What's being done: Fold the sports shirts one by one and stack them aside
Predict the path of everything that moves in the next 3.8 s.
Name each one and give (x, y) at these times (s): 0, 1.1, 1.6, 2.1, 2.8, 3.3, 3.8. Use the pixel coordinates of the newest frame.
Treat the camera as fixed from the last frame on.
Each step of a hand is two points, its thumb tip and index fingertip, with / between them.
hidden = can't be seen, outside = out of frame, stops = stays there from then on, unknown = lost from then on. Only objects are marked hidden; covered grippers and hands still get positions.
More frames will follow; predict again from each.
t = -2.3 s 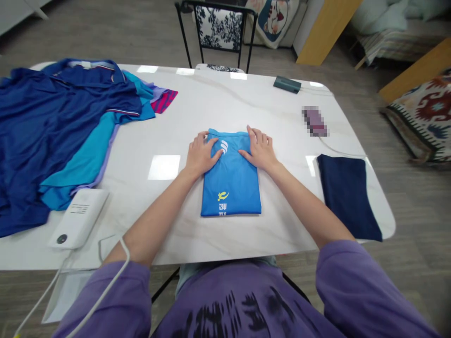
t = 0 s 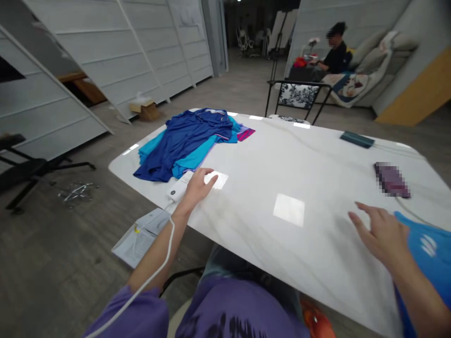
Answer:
royal blue polo shirt with striped trim: (187, 139) (177, 132) (199, 146) (271, 185) (265, 197) (265, 201) (268, 202)
left hand: (215, 176)/(213, 172) (160, 147)/(162, 147) (210, 167)/(213, 169) (331, 269)/(327, 247) (194, 220)/(198, 213) (176, 228)/(178, 220) (176, 261)/(179, 250)
right hand: (352, 220)/(353, 203) (230, 136)/(228, 135) (276, 113)/(274, 118) unknown

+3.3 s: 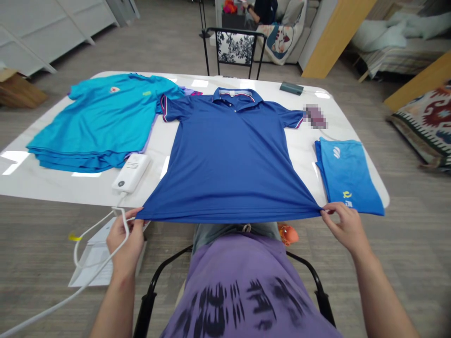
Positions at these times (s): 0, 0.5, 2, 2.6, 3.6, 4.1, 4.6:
royal blue polo shirt with striped trim: (230, 158) (234, 159) (237, 166) (243, 161) (241, 137) (228, 149) (261, 153)
left hand: (143, 216)/(142, 208) (158, 244)/(157, 235) (204, 114)/(195, 108) (194, 105)/(181, 103) (171, 200)/(168, 204) (182, 188)/(179, 188) (259, 204)/(259, 196)
right hand: (323, 213)/(323, 211) (321, 220)/(322, 215) (273, 120)/(279, 116) (278, 112)/(285, 106) (160, 112)/(172, 104) (183, 82)/(186, 86) (267, 94)/(269, 94)

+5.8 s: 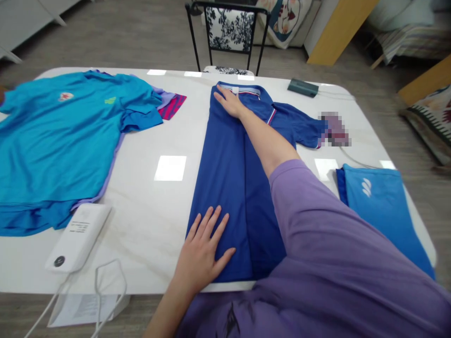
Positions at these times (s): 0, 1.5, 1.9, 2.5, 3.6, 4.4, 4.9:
royal blue polo shirt with striped trim: (243, 183) (240, 189) (222, 192) (224, 190) (225, 185) (231, 213) (234, 222)
left hand: (229, 244)/(229, 215) (272, 292)/(283, 288) (218, 289)/(229, 276) (212, 250)/(209, 254) (230, 256)/(235, 226) (218, 306)/(216, 268) (195, 311)/(214, 294)
right hand: (215, 98)/(218, 90) (313, 93)/(319, 71) (223, 72)/(227, 55) (218, 104)/(224, 99) (238, 107)/(243, 97) (254, 268)/(245, 233) (272, 293)/(256, 281)

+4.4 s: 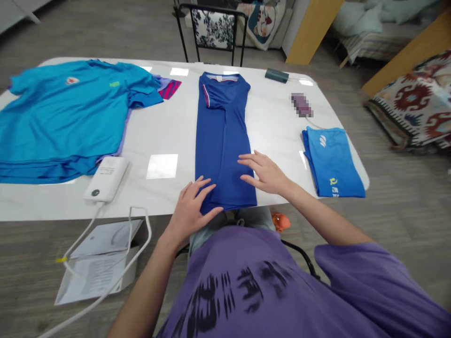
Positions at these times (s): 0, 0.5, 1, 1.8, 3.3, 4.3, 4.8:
royal blue polo shirt with striped trim: (224, 143) (227, 152) (238, 193) (227, 135) (365, 129) (311, 123) (279, 120)
left hand: (219, 207)/(216, 186) (203, 217)/(216, 207) (215, 270)/(231, 267) (219, 120)/(215, 110) unknown
right hand: (242, 177)/(235, 160) (257, 208)/(245, 200) (298, 253)/(280, 254) (227, 116)/(228, 106) outside unknown

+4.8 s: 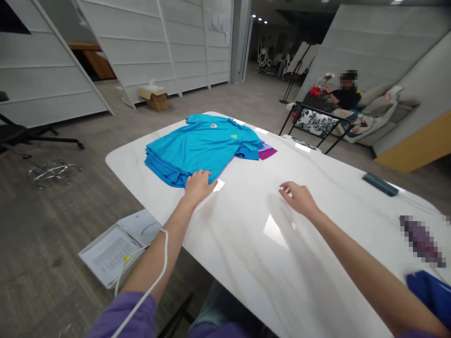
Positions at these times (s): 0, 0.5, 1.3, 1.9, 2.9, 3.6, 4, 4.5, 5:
turquoise T-shirt with green logo: (199, 147) (197, 146) (227, 163) (299, 236) (293, 254) (294, 227) (295, 228) (304, 236) (304, 236)
left hand: (216, 182)/(211, 177) (205, 173)/(206, 175) (248, 205)/(249, 208) (352, 325)/(349, 300) (284, 182)/(278, 174) (279, 174)/(266, 165) (281, 177)/(270, 164) (278, 167)/(275, 159) (251, 235)/(243, 225)
right hand: (283, 191)/(281, 190) (259, 144)/(262, 144) unknown

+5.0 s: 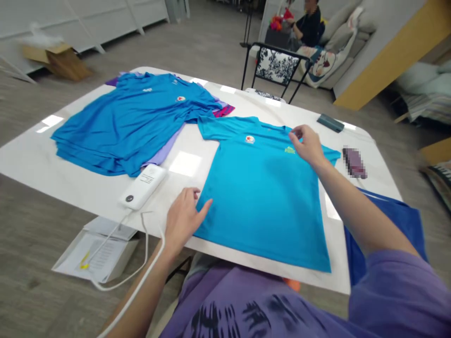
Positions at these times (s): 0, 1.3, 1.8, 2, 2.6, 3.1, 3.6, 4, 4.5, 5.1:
turquoise T-shirt with green logo: (264, 188) (277, 184) (281, 195) (282, 197) (272, 196) (272, 190) (279, 194) (271, 192) (279, 194) (267, 186)
left hand: (209, 200)/(201, 192) (250, 231)/(255, 228) (268, 245)/(272, 221) (266, 249)/(271, 223) (254, 251)/(265, 222) (252, 250)/(262, 219) (262, 243)/(273, 226) (332, 286)/(321, 265) (315, 273)/(318, 275) (271, 254)/(276, 251)
right hand: (290, 135)/(290, 134) (276, 101)/(281, 103) (297, 147)/(297, 140) (294, 142)/(292, 136) (253, 119)/(256, 121) (253, 119)/(255, 116) (296, 133)/(299, 129) (326, 158)/(333, 159) (335, 148)/(337, 146) (279, 111)/(281, 104)

